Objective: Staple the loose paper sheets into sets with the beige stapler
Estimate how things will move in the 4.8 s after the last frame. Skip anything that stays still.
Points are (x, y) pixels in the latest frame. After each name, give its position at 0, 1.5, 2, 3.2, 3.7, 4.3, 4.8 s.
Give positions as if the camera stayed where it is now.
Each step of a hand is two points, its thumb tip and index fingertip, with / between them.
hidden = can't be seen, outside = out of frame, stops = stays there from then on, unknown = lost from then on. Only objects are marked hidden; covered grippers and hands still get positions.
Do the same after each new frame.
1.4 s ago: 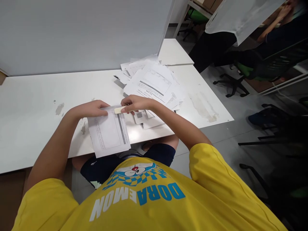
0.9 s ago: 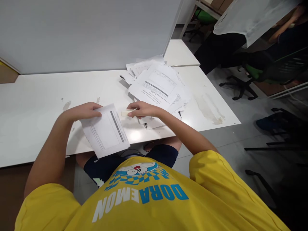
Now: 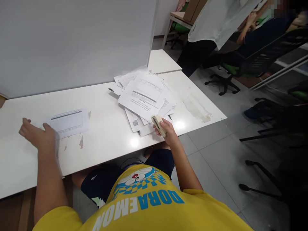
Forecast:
beige stapler: (159, 126) (155, 96) (154, 100) (125, 151) (109, 148) (87, 143) (89, 139)
printed table sheets with dark stripe: (143, 96) (136, 93) (137, 108) (126, 129) (126, 129) (122, 129) (134, 144)
left hand: (52, 125)/(32, 118) (113, 102)/(116, 99) (115, 107)/(125, 101) (123, 155)/(122, 143) (102, 155)/(104, 146) (90, 141)/(85, 138) (87, 136)/(91, 137)
right hand: (159, 121)/(155, 123) (152, 103)/(153, 90) (151, 106)/(150, 95) (123, 154)/(125, 146) (115, 157)/(110, 148) (139, 135)/(139, 135) (151, 136)/(150, 130)

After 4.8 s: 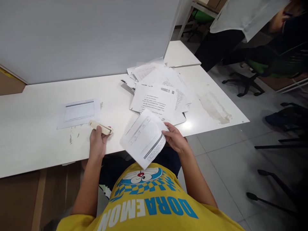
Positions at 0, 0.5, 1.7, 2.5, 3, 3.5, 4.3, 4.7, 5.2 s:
beige stapler: (101, 128) (104, 127) (107, 129) (107, 129) (107, 129) (109, 128) (111, 122) (128, 120) (140, 122)
printed table sheets with dark stripe: (144, 138) (142, 138) (137, 139) (133, 134) (132, 158) (128, 154) (120, 155) (113, 142) (115, 142)
left hand: (98, 125)/(102, 126) (102, 124)/(105, 124) (108, 144)/(115, 138) (116, 144)/(111, 140) (117, 159)/(117, 152) (114, 152)/(114, 147) (104, 147)/(107, 140) (109, 129)/(104, 136) (112, 126)/(109, 133)
right hand: (163, 132)/(161, 126) (162, 131)/(164, 122) (137, 152)/(136, 168) (151, 134)/(149, 129) (147, 118)/(145, 118) (117, 128)/(111, 126) (111, 123)/(109, 124) (130, 124)/(128, 118) (136, 127)/(137, 118)

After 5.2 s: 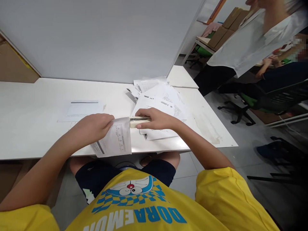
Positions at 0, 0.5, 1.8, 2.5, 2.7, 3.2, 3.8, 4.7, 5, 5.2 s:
beige stapler: (140, 122) (139, 126) (156, 126) (181, 126) (174, 125) (178, 126) (180, 129) (187, 135) (186, 138) (184, 140)
printed table sheets with dark stripe: (114, 138) (116, 140) (78, 111) (85, 106) stops
paper set with bold text lines: (154, 105) (154, 105) (154, 105) (154, 105) (159, 110) (162, 111) (159, 114) (169, 117) (165, 121) (165, 122)
left hand: (113, 124)/(109, 130) (116, 125)/(113, 130) (72, 105)/(69, 108) (129, 105)/(128, 106) (139, 109)/(138, 108) (141, 113)/(139, 108) (141, 107)/(140, 113) (138, 99)/(134, 98) (140, 97)/(137, 103) (138, 94)/(139, 97)
right hand: (135, 128)/(137, 122) (133, 129)/(138, 124) (154, 126)/(154, 126) (178, 124)/(178, 126) (170, 122)/(172, 124) (174, 125)/(176, 127) (179, 127)/(180, 129) (182, 131)/(188, 131) (178, 137)/(179, 131) (175, 139)/(177, 133)

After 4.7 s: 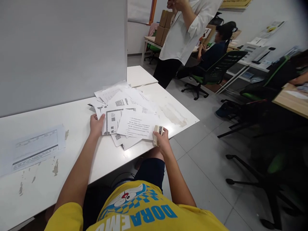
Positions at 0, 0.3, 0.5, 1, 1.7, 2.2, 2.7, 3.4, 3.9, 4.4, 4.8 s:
beige stapler: (157, 135) (155, 141) (154, 143) (156, 139) (144, 134) (140, 139) (132, 144) (134, 139) (115, 143) (116, 144) (116, 142)
paper set with bold text lines: (137, 124) (134, 130) (134, 131) (136, 131) (125, 135) (116, 142) (106, 145) (98, 157) (91, 170) (93, 172) (90, 169)
left hand: (104, 115)/(101, 115) (105, 113)/(104, 119) (102, 111)/(105, 113) (108, 114)/(101, 111) (104, 133)/(105, 129) (103, 149)/(101, 146) (95, 155)/(91, 151) (87, 157)/(89, 154) (84, 163)/(86, 160) (84, 164)/(90, 159) (85, 164)/(90, 157)
right hand: (154, 131)/(160, 128) (151, 140)/(151, 133) (150, 143)/(151, 135) (151, 143)/(155, 137) (140, 138)/(143, 131) (136, 144)/(137, 133) (130, 151)/(129, 139) (130, 134)/(127, 134) (112, 155)/(109, 145) (113, 156)/(111, 147) (113, 151)/(111, 143)

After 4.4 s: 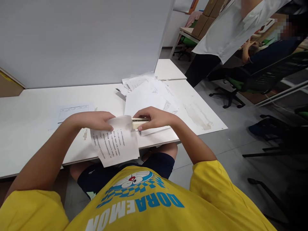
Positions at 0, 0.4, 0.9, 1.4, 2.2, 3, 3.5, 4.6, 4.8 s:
beige stapler: (141, 123) (140, 120) (140, 124) (139, 127) (137, 130) (156, 130) (161, 134) (140, 131) (140, 131)
paper set with bold text lines: (116, 141) (113, 138) (114, 139) (117, 142) (113, 142) (71, 115) stops
left hand: (111, 132)/(114, 131) (112, 132)/(114, 129) (112, 132)/(115, 133) (116, 134)/(115, 136) (113, 132)/(112, 135) (65, 114)/(60, 115) (63, 114)/(56, 114) (139, 130)/(136, 129) (133, 120)/(134, 117)
right hand: (137, 131)/(134, 124) (137, 127)/(135, 121) (136, 132)/(134, 124) (135, 134)/(137, 127) (132, 134)/(135, 130) (150, 133)/(150, 126) (156, 134)/(156, 129) (140, 137)/(139, 129) (141, 136)/(139, 126)

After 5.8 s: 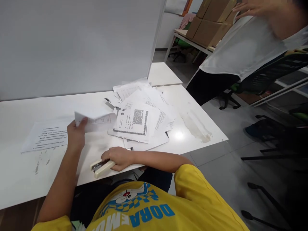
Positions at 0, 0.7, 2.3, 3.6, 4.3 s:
beige stapler: (103, 167) (148, 119) (81, 155) (57, 167) (57, 167)
paper set with fine print and blank back: (134, 125) (133, 133) (79, 194) (101, 163) (104, 156)
right hand: (105, 171)/(99, 167) (143, 123)/(146, 119) (88, 148)/(83, 155) (127, 162)/(124, 145) (127, 152)/(126, 148)

